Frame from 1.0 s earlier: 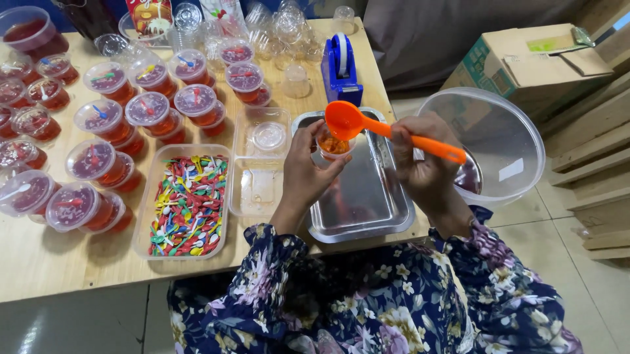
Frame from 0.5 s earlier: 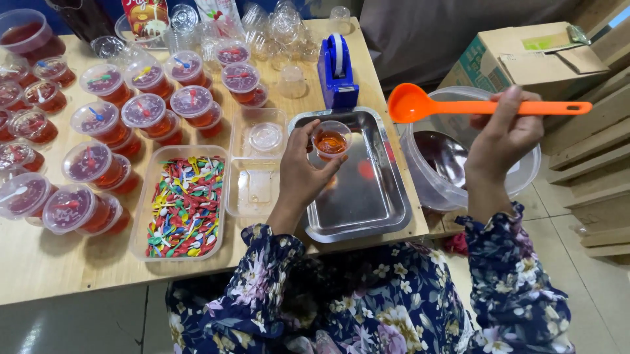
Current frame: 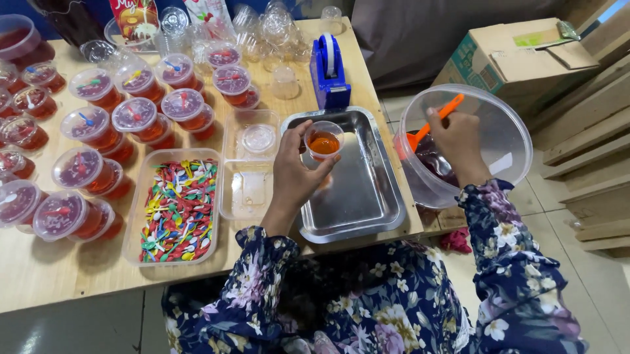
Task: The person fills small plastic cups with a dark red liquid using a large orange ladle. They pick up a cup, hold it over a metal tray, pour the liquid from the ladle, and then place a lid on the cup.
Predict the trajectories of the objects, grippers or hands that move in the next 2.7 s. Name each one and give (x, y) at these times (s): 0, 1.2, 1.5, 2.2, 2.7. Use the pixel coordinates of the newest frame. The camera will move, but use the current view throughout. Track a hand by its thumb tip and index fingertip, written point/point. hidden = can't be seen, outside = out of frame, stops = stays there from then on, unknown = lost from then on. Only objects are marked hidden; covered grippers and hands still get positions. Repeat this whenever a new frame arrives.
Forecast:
large orange ladle: (429, 125) (430, 127) (445, 119) (454, 118) (498, 105)
right hand: (428, 114)/(436, 132) (427, 114)/(427, 133) (456, 104)/(446, 119) (466, 97)/(451, 115) (545, 83)/(515, 98)

